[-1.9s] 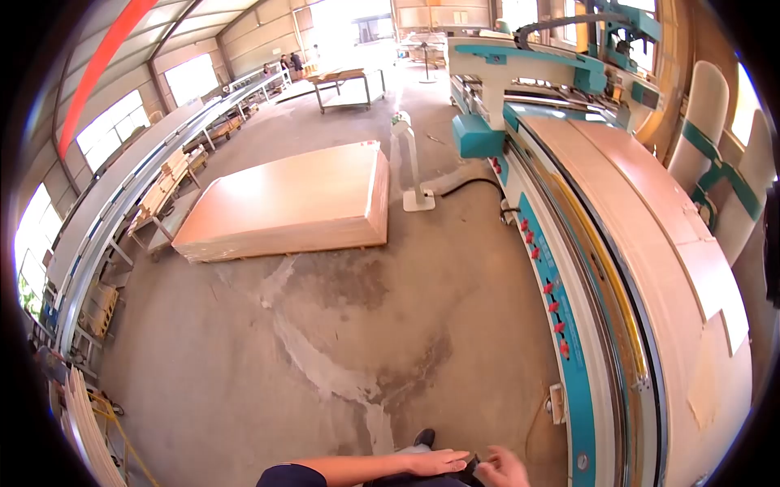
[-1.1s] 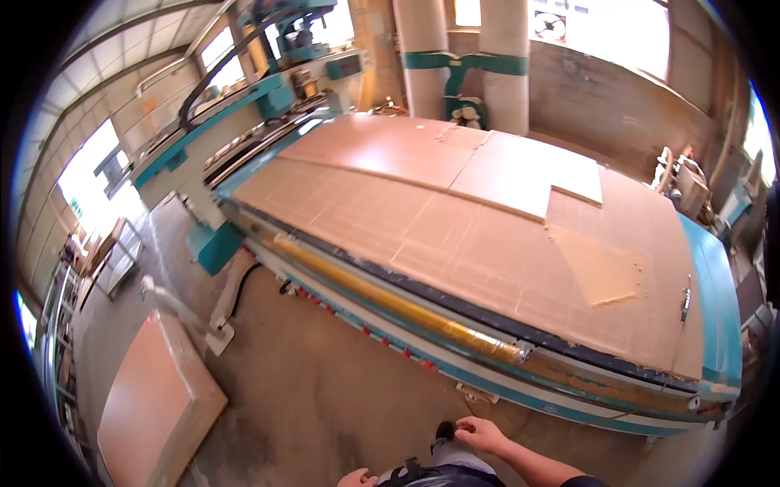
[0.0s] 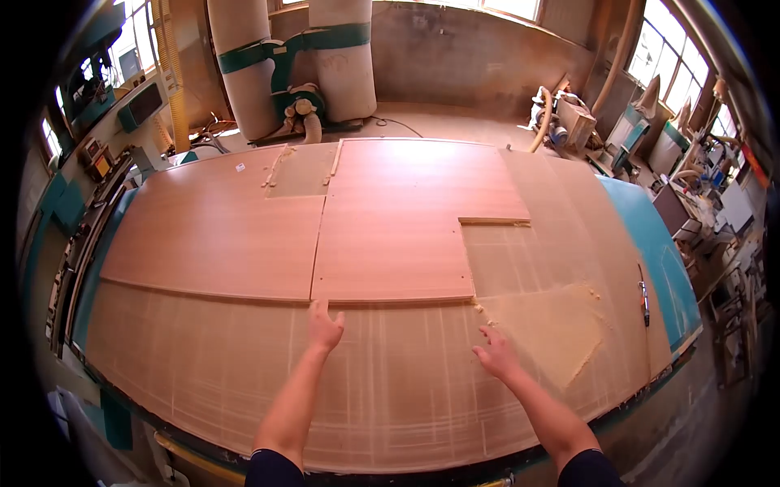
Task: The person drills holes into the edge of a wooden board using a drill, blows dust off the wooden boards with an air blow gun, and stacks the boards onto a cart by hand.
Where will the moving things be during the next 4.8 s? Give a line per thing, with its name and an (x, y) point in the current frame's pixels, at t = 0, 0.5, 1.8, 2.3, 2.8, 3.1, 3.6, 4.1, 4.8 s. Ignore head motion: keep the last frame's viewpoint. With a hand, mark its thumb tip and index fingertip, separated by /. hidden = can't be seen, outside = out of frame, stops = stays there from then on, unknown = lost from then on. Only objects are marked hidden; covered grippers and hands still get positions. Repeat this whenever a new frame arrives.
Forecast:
L-shaped wooden board: (408, 213) (412, 218) (474, 352) (469, 388) (485, 422) (488, 403) (492, 388) stops
metal air blow gun: (643, 297) (643, 297) (643, 297) (643, 297) (643, 297) (643, 297) (643, 297) (643, 297) (701, 374)
thin air hose with coupler: (647, 321) (647, 321) (647, 321) (647, 321) (647, 321) (647, 321) (647, 321) (647, 321) (704, 368)
left hand: (341, 314)/(323, 298) (345, 276)/(320, 268) outside/(368, 484) outside outside outside (628, 467)/(622, 466) (664, 331)/(658, 327) (712, 366)/(708, 363)
right hand: (475, 349)/(482, 330) (466, 290)/(467, 273) (543, 466)/(553, 446) (536, 480)/(534, 481) outside outside (631, 483)/(636, 473) (668, 462)/(671, 456) (715, 365)/(713, 358)

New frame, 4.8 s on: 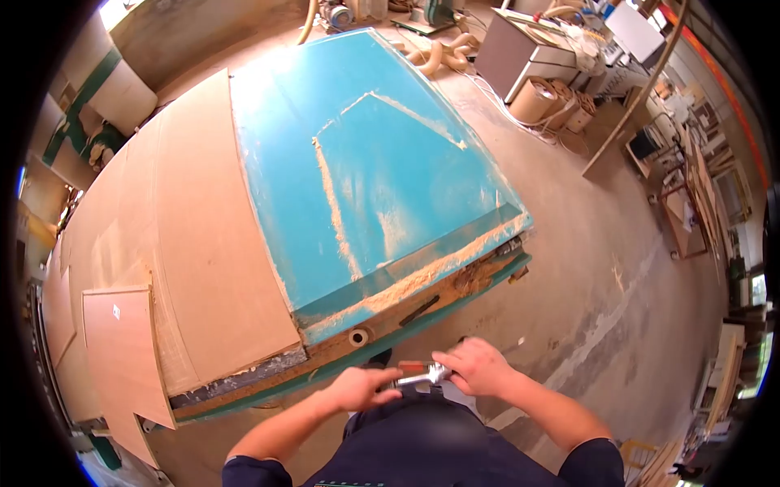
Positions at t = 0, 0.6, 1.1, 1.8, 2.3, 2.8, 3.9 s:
metal air blow gun: (434, 373) (506, 362) (466, 280) (441, 290) stops
silver pneumatic drill: (509, 247) (509, 247) (509, 247) (539, 246) (565, 353) hidden hidden
thin air hose with coupler: (385, 385) (493, 386) (441, 392) (439, 429) outside outside hidden
left hand: (397, 396)/(399, 375) (510, 378)/(498, 374) (461, 378)/(446, 386) (456, 413)/(435, 418) outside outside unknown
right hand: (452, 379)/(439, 361) (538, 338)/(541, 333) (528, 267)/(523, 254) (549, 250)/(544, 248) (569, 378)/(558, 353) unknown

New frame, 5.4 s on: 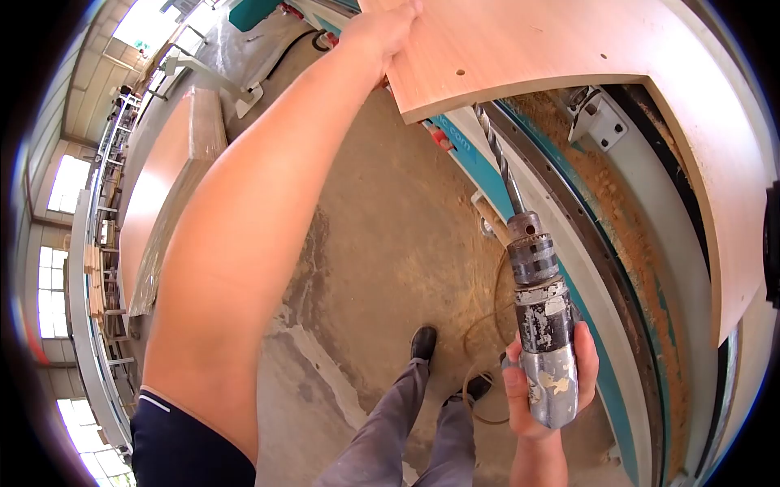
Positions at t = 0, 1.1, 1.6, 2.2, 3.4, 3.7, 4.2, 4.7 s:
silver pneumatic drill: (542, 310) (539, 310) (541, 311) (541, 309) (541, 309) (542, 309) (556, 308) (573, 300)
thin air hose with coupler: (505, 360) (488, 334) (490, 333) (491, 328) (487, 330) (488, 330) (516, 354) (532, 356)
right hand: (500, 374)/(572, 328) (513, 369)/(579, 323) (515, 371)/(581, 323) (515, 370)/(580, 323) (516, 371)/(582, 322) (519, 362)/(578, 317) (523, 369)/(596, 311) (544, 374)/(606, 298)

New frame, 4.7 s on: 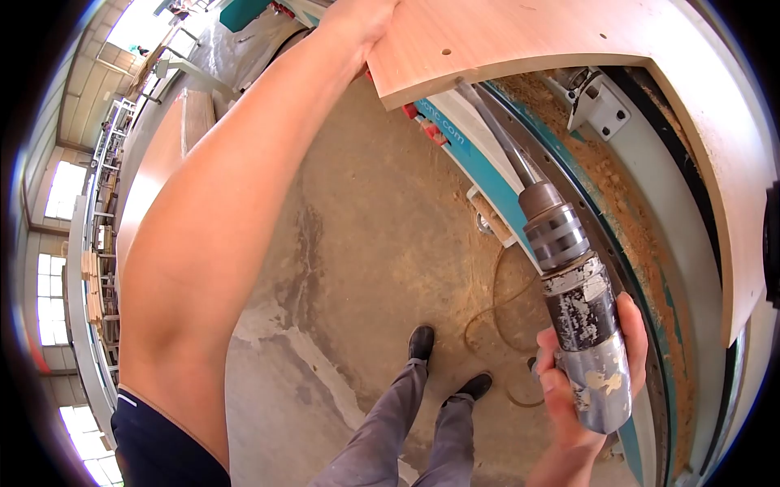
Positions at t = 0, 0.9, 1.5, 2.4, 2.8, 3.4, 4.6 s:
silver pneumatic drill: (579, 302) (537, 308) (539, 309) (538, 300) (537, 293) (535, 288) (523, 275)
thin air hose with coupler: (534, 365) (480, 323) (479, 321) (486, 313) (481, 314) (482, 319) (473, 308)
left hand: outside outside/(402, 1) outside/(401, 4) outside/(393, 6) outside/(389, 10) outside/(387, 8) outside/(393, 11)
right hand: (547, 385)/(615, 299) (520, 372)/(577, 323) (527, 376)/(575, 326) (523, 371)/(573, 316) (522, 364)/(573, 307) (518, 361)/(568, 302) (505, 347)/(560, 287)

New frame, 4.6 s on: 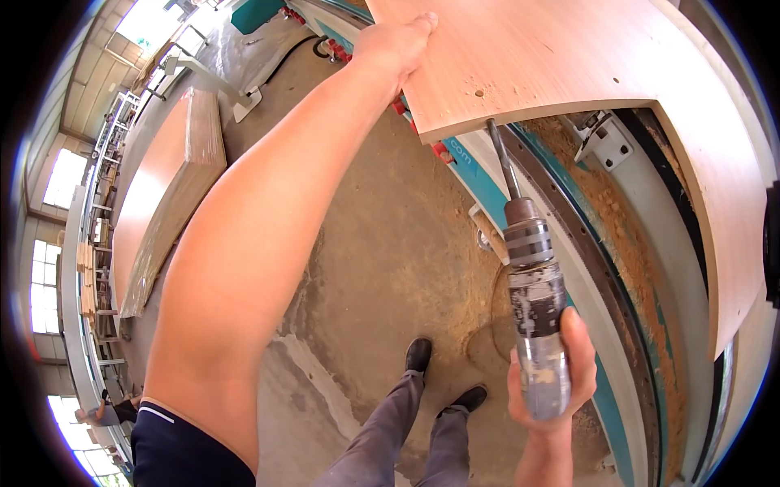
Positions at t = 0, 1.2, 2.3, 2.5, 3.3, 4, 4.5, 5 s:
L-shaped wooden board: (646, 61) (642, 76) stops
silver pneumatic drill: (536, 298) (646, 258) (643, 256) (642, 256) (654, 250) (640, 250) (640, 248) (647, 245)
thin air hose with coupler: (492, 326) (618, 321) (620, 291) (620, 293) (631, 294) (619, 284) (608, 275) (602, 273)
left hand: (435, 19)/(420, 36) (430, 2)/(411, 32) (432, 2)/(414, 31) stops
right hand: (517, 360)/(568, 310) (633, 313)/(662, 261) (626, 301)/(669, 257) (627, 302)/(669, 258) (638, 298)/(675, 250) (623, 296)/(664, 249) (627, 290)/(668, 248) (633, 287)/(672, 244)

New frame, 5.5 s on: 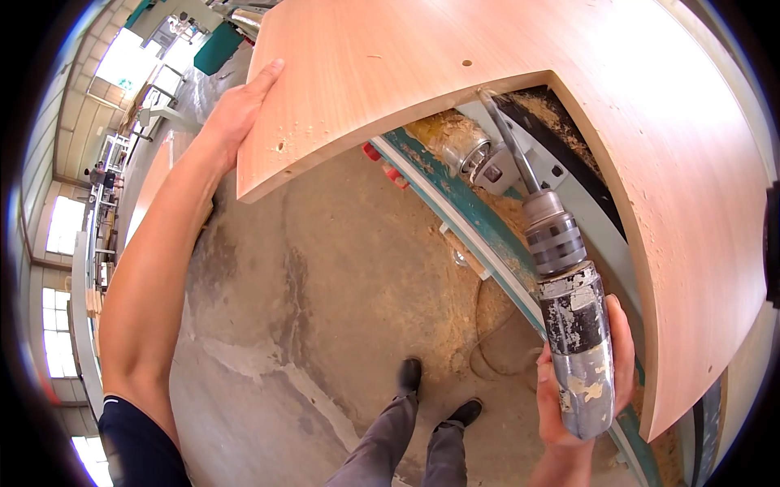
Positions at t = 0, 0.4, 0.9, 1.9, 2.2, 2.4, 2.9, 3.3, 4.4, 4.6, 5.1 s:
L-shaped wooden board: (583, 55) (583, 53) (586, 55) (623, 53) stops
silver pneumatic drill: (573, 306) (572, 297) (559, 282) hidden hidden hidden hidden hidden hidden hidden hidden
left hand: (282, 62)/(293, 89) (283, 60)/(290, 90) (285, 60)/(289, 91) outside unknown
right hand: (544, 368)/(618, 300) (546, 362)/(616, 291) (540, 346)/(604, 277) unknown

